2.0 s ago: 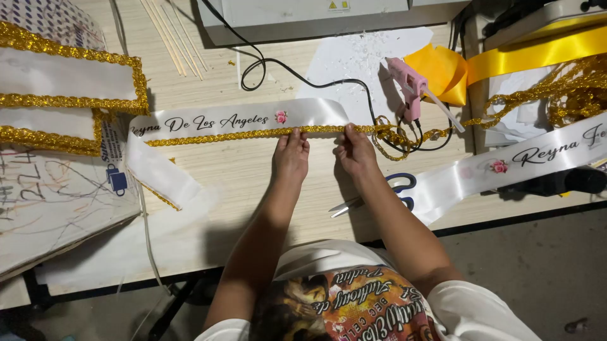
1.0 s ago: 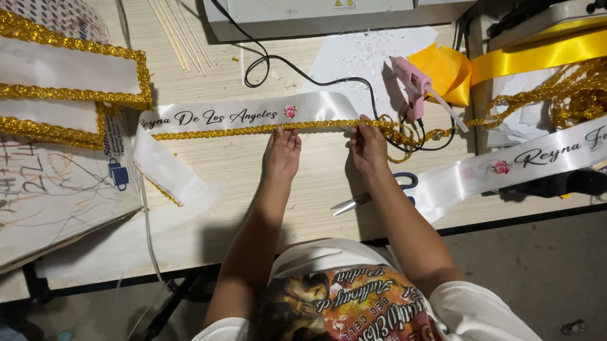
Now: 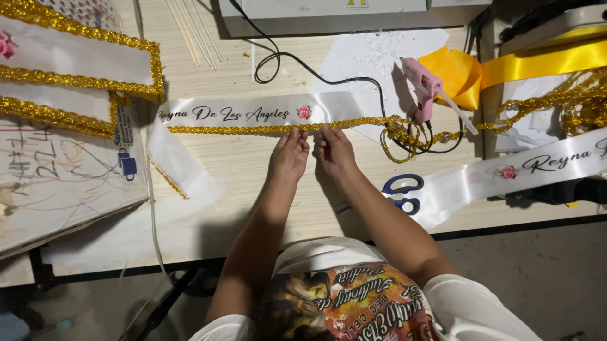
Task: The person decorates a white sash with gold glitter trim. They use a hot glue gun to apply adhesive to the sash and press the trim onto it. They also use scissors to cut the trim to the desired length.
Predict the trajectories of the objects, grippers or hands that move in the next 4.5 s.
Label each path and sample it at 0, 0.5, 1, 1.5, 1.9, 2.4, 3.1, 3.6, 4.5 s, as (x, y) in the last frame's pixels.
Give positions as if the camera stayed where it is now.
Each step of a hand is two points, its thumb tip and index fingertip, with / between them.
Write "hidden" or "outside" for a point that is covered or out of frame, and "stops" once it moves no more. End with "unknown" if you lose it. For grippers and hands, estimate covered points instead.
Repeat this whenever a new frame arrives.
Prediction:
white sash printed Reyna De Los Angeles: (249, 114) (256, 113) (256, 112) (256, 113) (260, 110) (261, 111) (257, 103) (252, 106) (250, 107)
left hand: (295, 130)/(296, 128) (290, 129)/(290, 131) (297, 127)/(296, 128) (298, 126)/(298, 127) (293, 126)/(295, 126) (296, 124)/(295, 124) (289, 121)/(289, 122) (284, 125)/(288, 123) (218, 131)/(229, 144)
right hand: (326, 125)/(326, 131) (333, 121)/(335, 128) (334, 121)/(334, 126) (334, 122)/(332, 127) (338, 121)/(337, 126) (339, 122)/(337, 127) (348, 122)/(330, 127) (352, 138)/(353, 147) (409, 137)/(406, 141)

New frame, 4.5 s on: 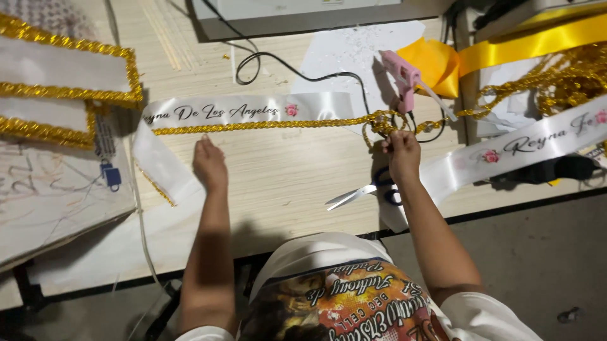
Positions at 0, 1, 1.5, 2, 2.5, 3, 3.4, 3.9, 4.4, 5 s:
white sash printed Reyna De Los Angeles: (235, 112) (236, 112) (238, 113) (236, 113) (241, 112) (256, 111) (245, 110) (250, 122) (254, 117) (257, 118)
long gold glitter trim: (322, 123) (325, 122) (323, 124) (322, 125) (322, 125) (338, 126) (335, 127) (340, 137) (343, 116) (350, 111)
blue-handled scissors: (374, 189) (374, 189) (374, 189) (374, 189) (374, 189) (374, 189) (374, 189) (374, 189) (388, 193) (389, 186)
left hand: (205, 137)/(217, 150) (291, 144)/(284, 124) (291, 144)/(285, 124) (293, 144)/(286, 124) (294, 144)/(289, 125) (294, 145)/(288, 127) (281, 137)/(275, 127) (352, 131)/(361, 137) (345, 113)/(346, 118) (344, 111)/(340, 115)
right hand: (396, 131)/(394, 135) (343, 138)/(346, 121) (351, 130)/(351, 121) (295, 148)/(296, 141) (325, 143)/(327, 139) (362, 137)/(368, 128) (378, 131)/(379, 126) (373, 132)/(374, 124) (405, 197)/(400, 179) (414, 194)/(409, 176)

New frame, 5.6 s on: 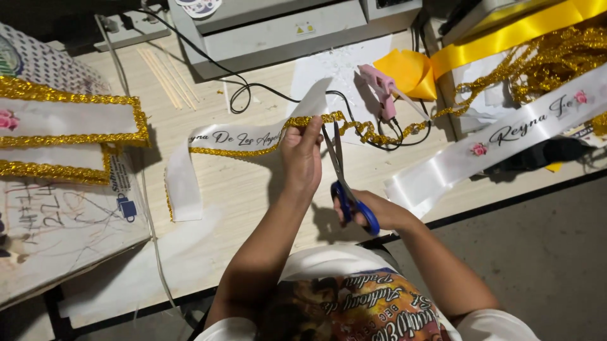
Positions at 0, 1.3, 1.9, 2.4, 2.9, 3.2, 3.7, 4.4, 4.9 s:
white sash printed Reyna De Los Angeles: (254, 139) (240, 139) (237, 139) (238, 136) (236, 137) (239, 141) (259, 139) (264, 174) (276, 160)
long gold glitter trim: (321, 119) (261, 134) (259, 137) (265, 138) (261, 143) (280, 171) stops
blue-handled scissors: (343, 183) (323, 160) (319, 159) (318, 156) (319, 156) (370, 154) (388, 169) stops
left hand: (315, 120)/(312, 120) (302, 124)/(312, 127) (302, 125)/(310, 123) (309, 127)/(316, 126) (309, 129)/(316, 127) (296, 123)/(301, 121) (369, 144)/(377, 142) (154, 312)/(194, 293) (169, 169)/(173, 168)
right hand: (357, 220)/(337, 208) (342, 202)/(324, 197) (339, 199)/(325, 197) (341, 197)/(321, 195) (340, 191)/(323, 194) (363, 176)/(379, 167) (392, 172)/(401, 154) (334, 91)/(340, 91) (344, 163)/(342, 157)

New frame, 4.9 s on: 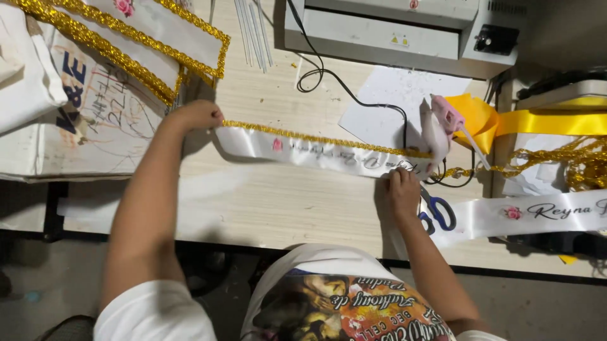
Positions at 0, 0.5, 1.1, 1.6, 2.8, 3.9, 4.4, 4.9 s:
white sash printed Reyna De Los Angeles: (332, 154) (325, 145) (330, 148) (334, 145) (341, 148) (354, 150) stops
long gold glitter trim: (455, 173) (455, 173) (455, 173) (455, 173) (455, 173) (500, 176) (498, 176) (549, 202)
blue-handled scissors: (426, 197) (426, 197) (426, 197) (426, 197) (426, 197) (426, 197) (430, 208) (423, 220)
left hand: (219, 124)/(222, 123) (222, 93)/(221, 94) (207, 105)/(207, 108) (291, 141)/(286, 126) (296, 142)/(292, 126) (381, 206)/(401, 187) (367, 188)/(383, 178) (361, 207)/(371, 206)
right hand: (388, 181)/(391, 174) (396, 176)/(406, 167) (365, 155)/(366, 139) (401, 141)/(429, 131) (324, 160)/(339, 136) (385, 206)/(386, 199) (422, 210)/(428, 201) (398, 189)/(415, 172)

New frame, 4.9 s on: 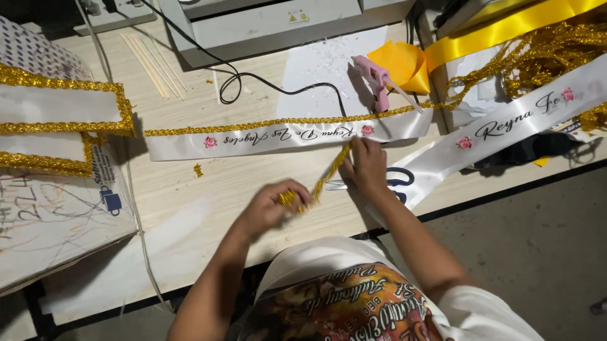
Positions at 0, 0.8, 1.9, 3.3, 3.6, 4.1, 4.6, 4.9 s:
white sash printed Reyna De Los Angeles: (285, 136) (285, 136) (285, 136) (311, 145) stops
long gold glitter trim: (322, 180) (337, 182) (219, 215) (224, 191) (235, 185) (205, 195) (229, 209) (253, 216)
left hand: (295, 200)/(304, 195) (280, 192)/(289, 189) (241, 186)/(240, 185) (223, 152)/(219, 144) (228, 157)/(228, 150) (205, 179)/(204, 171) (199, 191)/(199, 187) (186, 186)/(186, 181)
right hand: (347, 162)/(355, 139) (395, 174)/(394, 165) (327, 163)/(322, 148) (357, 156)/(354, 147) (365, 152)/(365, 143) (363, 160)/(368, 143) (417, 153)/(419, 149) (472, 154)/(480, 152)

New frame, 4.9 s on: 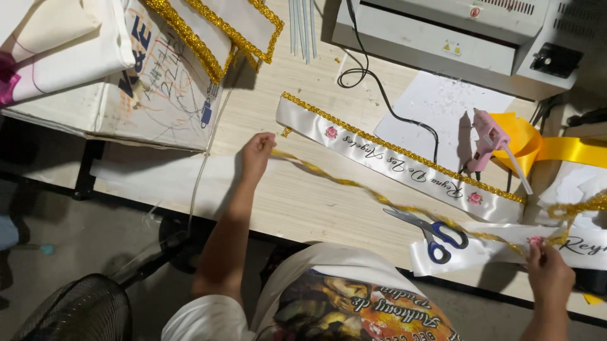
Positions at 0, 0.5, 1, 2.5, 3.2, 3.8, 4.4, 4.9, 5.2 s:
long gold glitter trim: (389, 202) (436, 201) (449, 199) (389, 192) (381, 159) (377, 148) (383, 179) (381, 186) (385, 190)
small gold trim scrap: (285, 132) (283, 131) (229, 138) stops
left hand: (269, 138)/(270, 133) (280, 136)/(277, 137) (230, 144)/(227, 140) (285, 119)/(283, 120) (364, 138)/(360, 136) (303, 84)/(301, 88) (290, 120)/(291, 121) (303, 143)/(300, 141) (304, 148)/(306, 144)
right hand: (533, 247)/(539, 248) (493, 220)/(500, 218) (415, 175)/(423, 176) (526, 276)/(524, 283) (400, 177)/(394, 175) (442, 188)/(438, 186) (498, 238)/(492, 240) (481, 169)/(499, 168) (479, 142)/(483, 143)

